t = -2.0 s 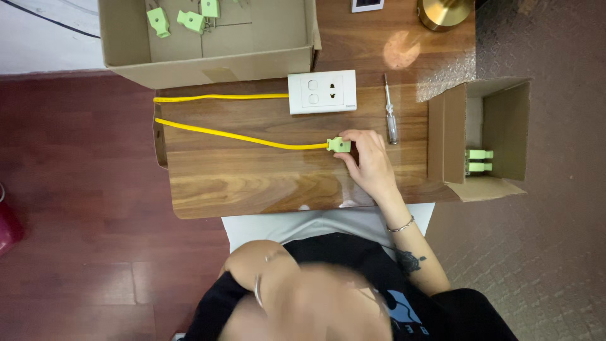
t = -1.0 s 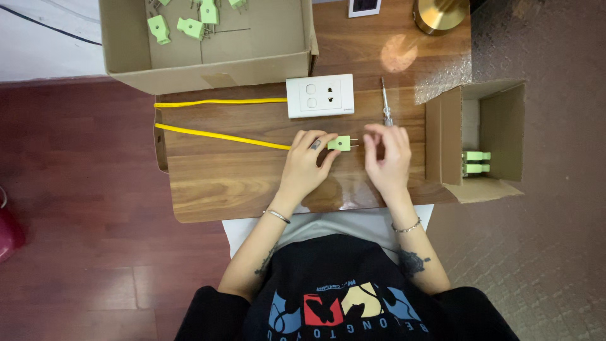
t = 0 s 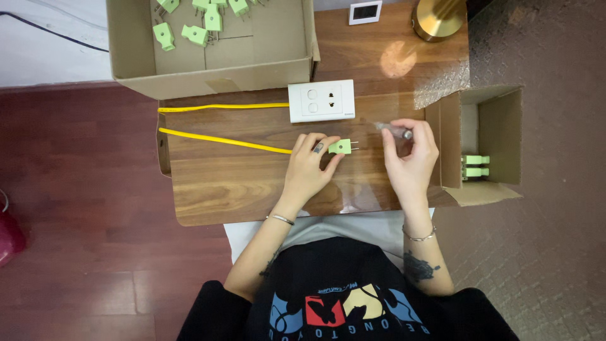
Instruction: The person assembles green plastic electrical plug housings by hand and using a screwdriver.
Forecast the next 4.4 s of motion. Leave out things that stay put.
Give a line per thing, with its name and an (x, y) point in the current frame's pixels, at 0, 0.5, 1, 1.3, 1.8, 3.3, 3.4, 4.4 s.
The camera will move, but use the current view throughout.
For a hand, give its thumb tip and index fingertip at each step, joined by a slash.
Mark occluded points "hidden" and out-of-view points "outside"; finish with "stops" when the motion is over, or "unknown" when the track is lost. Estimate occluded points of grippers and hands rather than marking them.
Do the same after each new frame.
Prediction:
clear-handled screwdriver: (393, 130) (367, 131) (358, 131) (354, 132) (349, 142) (348, 139) (347, 137) (352, 145)
right hand: (384, 130)/(393, 126) (356, 131)/(368, 126) (347, 131)/(364, 126) (338, 134)/(353, 129) (339, 144)/(335, 141) (349, 140)/(336, 138) (350, 139)/(335, 128) (334, 154)/(346, 139)

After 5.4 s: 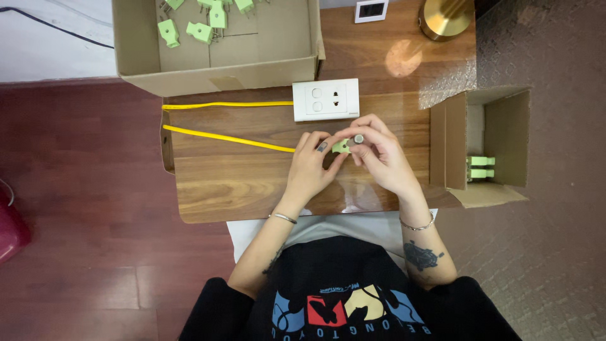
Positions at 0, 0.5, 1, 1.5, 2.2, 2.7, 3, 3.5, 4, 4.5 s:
clear-handled screwdriver: (355, 141) (352, 145) (354, 137) (352, 136) (352, 139) (353, 143) (351, 144) (358, 143) (404, 119) (388, 109)
right hand: (351, 142)/(340, 135) (339, 153)/(347, 139) (340, 154)/(342, 128) (351, 137)/(344, 134) (346, 144)/(338, 133) (338, 152)/(342, 137) (338, 151)/(343, 138) (344, 149)/(351, 137) (396, 118)/(408, 120) (388, 124)/(391, 120)

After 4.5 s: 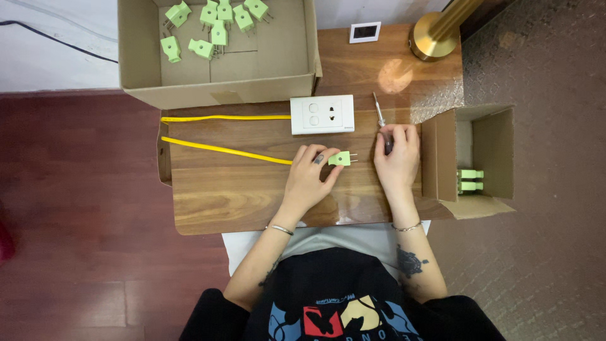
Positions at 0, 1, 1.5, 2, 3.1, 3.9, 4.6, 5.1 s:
green plug housing cover: (340, 158) (338, 154) (338, 164) (337, 167) (338, 165) (347, 148) (345, 150) (348, 145)
left hand: (340, 167)/(338, 153) (336, 165)/(335, 148) (335, 176)/(335, 158) (331, 178)/(335, 160) (321, 169)/(322, 168) stops
right hand: (381, 137)/(385, 134) (359, 154)/(355, 149) (351, 162)/(348, 152) (337, 174)/(340, 159) (340, 175)/(340, 158) (357, 154)/(349, 143) (355, 153)/(347, 147) (357, 153)/(353, 149)

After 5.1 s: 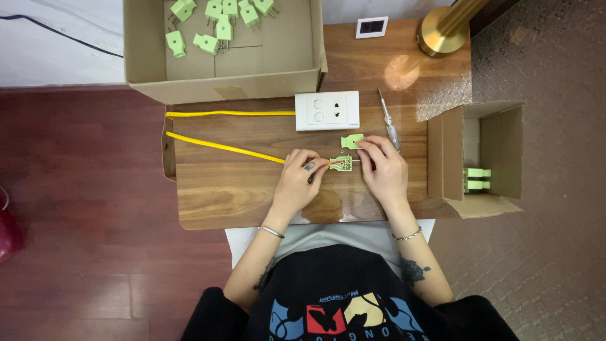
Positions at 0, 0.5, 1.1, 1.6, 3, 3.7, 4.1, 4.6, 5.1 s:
left hand: (326, 166)/(327, 165) (326, 166)/(327, 165) (326, 166)/(327, 165) (327, 166)/(327, 166) (326, 166)/(327, 166) (326, 166)/(327, 167) (326, 169)/(327, 168) (315, 169)/(323, 167) (317, 150)/(324, 148)
right hand: (361, 151)/(358, 146) (360, 159)/(357, 156) (357, 161)/(357, 160) (365, 156)/(364, 155) (360, 164)/(360, 163) (356, 166)/(356, 160) (350, 172)/(351, 161) stops

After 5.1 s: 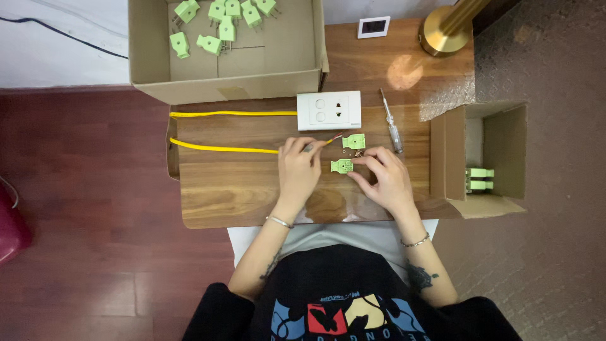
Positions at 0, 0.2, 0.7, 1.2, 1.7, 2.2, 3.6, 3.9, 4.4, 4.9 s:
metal plug prong: (357, 155) (357, 155) (357, 155) (357, 155) (361, 156) (361, 156) (356, 167) stops
left hand: (319, 150)/(325, 147) (322, 143)/(330, 139) (314, 148)/(321, 138) (340, 170)/(338, 157) stops
right hand: (350, 173)/(354, 163) (350, 173)/(353, 162) (351, 173)/(354, 162) (351, 173)/(353, 161) (368, 160)/(368, 158) (367, 161)/(367, 160) (369, 156)/(369, 152) (368, 156)/(368, 155) (360, 162)/(359, 160) (359, 162)/(357, 161)

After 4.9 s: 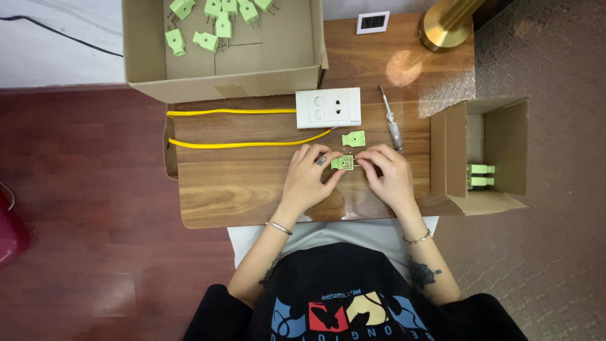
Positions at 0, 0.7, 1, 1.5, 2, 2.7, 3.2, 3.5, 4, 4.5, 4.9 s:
green plug housing cover: (354, 139) (354, 138) (361, 143) (361, 144) (365, 144) (363, 148) (345, 164) stops
right hand: (359, 159)/(357, 158) (364, 154)/(359, 147) (364, 153)/(367, 148) (361, 153)/(368, 143) (370, 150)/(371, 139) (363, 157)/(369, 141) (348, 173)/(348, 156) (349, 172)/(349, 157) (348, 171)/(347, 157) (351, 169)/(350, 160) (350, 173)/(353, 161)

